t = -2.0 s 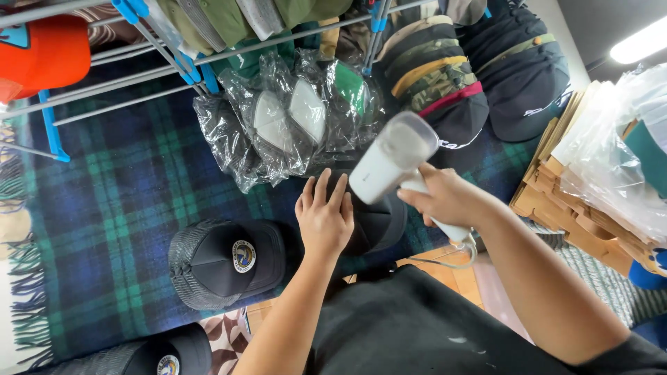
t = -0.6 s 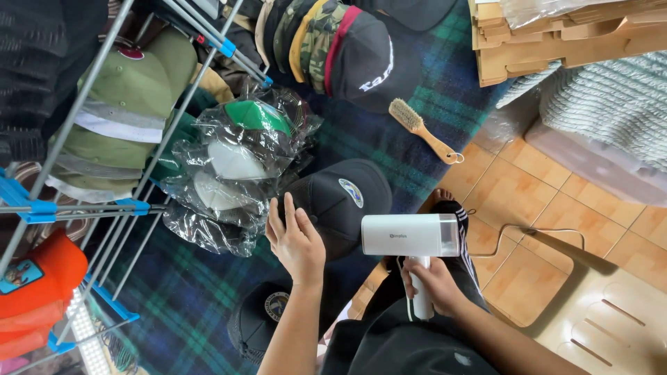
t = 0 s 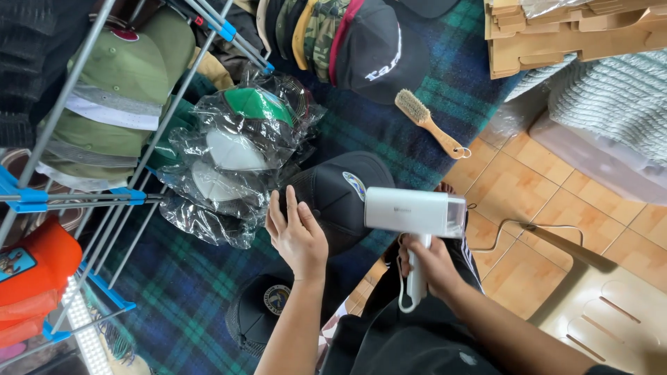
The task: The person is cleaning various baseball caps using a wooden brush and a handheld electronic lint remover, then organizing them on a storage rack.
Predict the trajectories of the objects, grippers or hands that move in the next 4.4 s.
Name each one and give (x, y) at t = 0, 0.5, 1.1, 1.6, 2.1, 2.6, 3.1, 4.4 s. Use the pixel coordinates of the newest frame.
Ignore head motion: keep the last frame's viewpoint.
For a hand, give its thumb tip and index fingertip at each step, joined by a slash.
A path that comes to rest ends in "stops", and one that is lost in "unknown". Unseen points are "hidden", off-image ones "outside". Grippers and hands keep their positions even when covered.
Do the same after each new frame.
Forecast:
white handheld steamer / lint remover: (415, 217) (412, 196) (409, 177) (394, 150) (365, 126) (329, 119) (383, 128) (424, 214)
black mesh cap with round patch: (336, 198) (330, 198) (318, 187) (308, 171) (299, 166) (314, 176) (317, 182) (328, 210)
left hand: (299, 205)/(291, 188) (299, 205)/(289, 188) (294, 199)/(286, 182) (295, 193)/(289, 180) (290, 191)/(287, 178) (294, 195)/(289, 180) (295, 198)/(289, 182) (299, 207)/(291, 192)
right hand: (403, 238)/(402, 245) (405, 220)/(407, 228) (416, 204)/(413, 198) (407, 169)/(404, 170) (381, 142)/(395, 142) (348, 130)/(358, 128) (399, 145)/(415, 149) (425, 242)/(431, 257)

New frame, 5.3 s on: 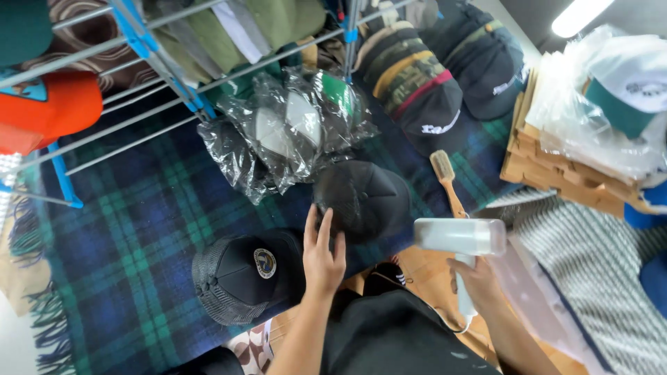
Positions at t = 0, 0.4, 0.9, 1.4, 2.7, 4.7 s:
white handheld steamer / lint remover: (460, 239) (437, 163) (388, 152) (395, 156) stops
black mesh cap with round patch: (362, 200) (358, 202) (356, 201) (359, 210) (401, 217) (180, 132)
left hand: (340, 234)/(330, 211) (367, 255)/(362, 246) (379, 237)/(377, 244) (332, 243)/(314, 232) (375, 240)/(372, 241) (133, 172)/(142, 167)
right hand: (448, 261)/(456, 265) (430, 181)/(437, 184) (391, 165)/(392, 169) (401, 182)/(384, 169) (410, 172)/(402, 172) (202, 86)/(208, 87)

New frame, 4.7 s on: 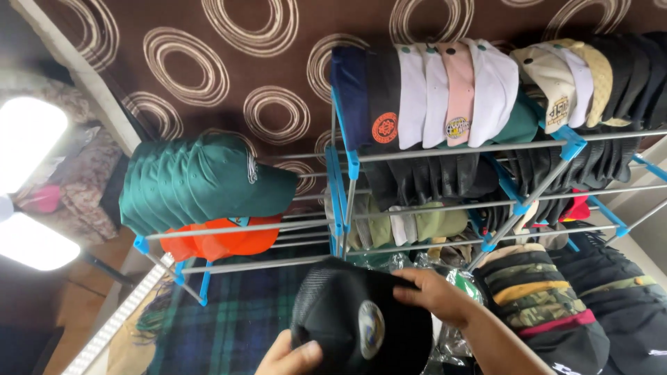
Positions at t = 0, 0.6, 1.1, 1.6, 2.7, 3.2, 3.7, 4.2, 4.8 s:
black mesh cap with round patch: (356, 318) (312, 173) (340, 180) (369, 186) (367, 187) hidden hidden hidden hidden
left hand: (316, 350)/(319, 342) (285, 162)/(299, 162) (355, 148)/(367, 155) (350, 149)/(368, 151) (312, 267)/(320, 257) outside outside outside outside
right hand: (393, 291)/(383, 278) (367, 196)/(373, 177) (379, 189)/(375, 153) (415, 249)/(405, 221) (404, 348)/(391, 324) outside outside outside outside

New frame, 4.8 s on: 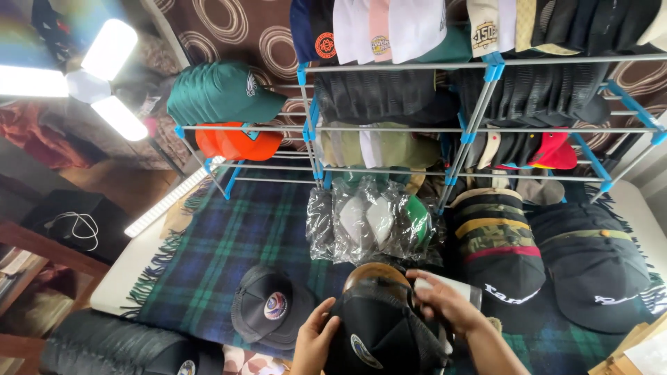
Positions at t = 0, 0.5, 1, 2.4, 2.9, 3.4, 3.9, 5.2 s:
black mesh cap with round patch: (381, 328) (381, 303) (373, 275) hidden (379, 277) (379, 297) (381, 301) (366, 318)
wooden brush: (493, 326) (493, 326) (493, 326) (493, 326) (493, 326) (493, 326) (481, 346) (341, 279)
right hand: (417, 291)/(406, 274) (376, 260)/(374, 264) (381, 256)/(378, 268) (336, 105)/(327, 81) (410, 268)/(407, 260) (406, 302)/(410, 285) (475, 368)/(483, 368) (361, 266)/(346, 268)

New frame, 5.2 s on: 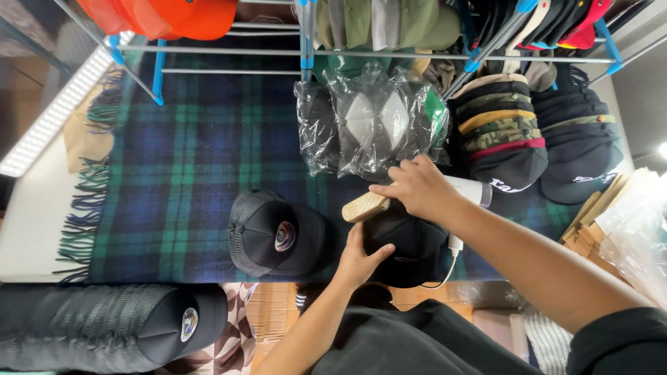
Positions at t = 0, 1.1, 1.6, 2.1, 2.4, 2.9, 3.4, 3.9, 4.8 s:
black mesh cap with round patch: (404, 240) (398, 231) (401, 229) (404, 242) (403, 227) stops
wooden brush: (373, 203) (371, 174) (375, 175) (393, 200) (429, 159) (442, 167) (442, 173) (435, 173) (469, 204)
left hand: (396, 244)/(364, 218) (375, 264)/(368, 249) (377, 263)/(368, 249) (376, 258)/(363, 246) (385, 262)/(372, 251) (386, 262)/(371, 252) (385, 263)/(374, 258) (386, 263)/(377, 258) (409, 262)/(358, 230)
right hand: (398, 187)/(375, 190) (384, 153)/(388, 159) (398, 160)/(395, 167) (436, 191)/(393, 186) (455, 159)/(436, 155) (469, 179)/(464, 182) (466, 185)/(452, 164) (456, 185)/(445, 170) (471, 228)/(478, 208)

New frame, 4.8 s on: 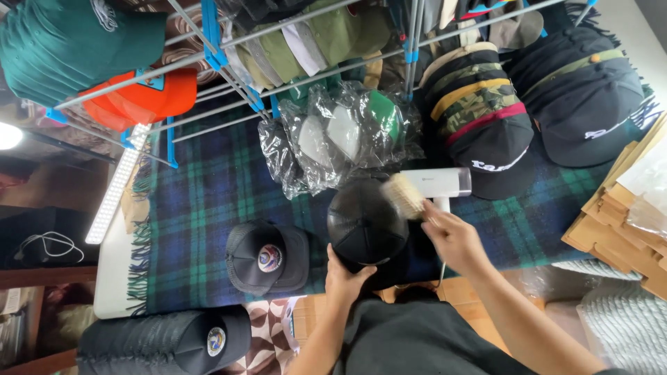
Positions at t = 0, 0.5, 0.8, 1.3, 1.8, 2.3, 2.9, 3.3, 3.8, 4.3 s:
wooden brush: (411, 201) (358, 238) (378, 183) (353, 211) (376, 209) (369, 201) (415, 219) (390, 229) (335, 244) (410, 260)
left hand: (374, 268)/(327, 243) (374, 270)/(329, 253) (374, 268)/(329, 255) (371, 268)/(328, 254) (373, 269)/(330, 255) (372, 266)/(328, 253) (355, 268)/(341, 266) (349, 267)/(345, 266) (345, 276)/(343, 272) (346, 267)/(346, 267)
right hand: (420, 225)/(419, 204) (387, 242)/(388, 246) (391, 221)/(384, 222) (385, 214)/(367, 213) (400, 227)/(396, 233) (392, 213)/(377, 196) (421, 244)/(424, 223) (389, 259)/(397, 238) (348, 273)/(337, 259) (396, 285)/(413, 269)

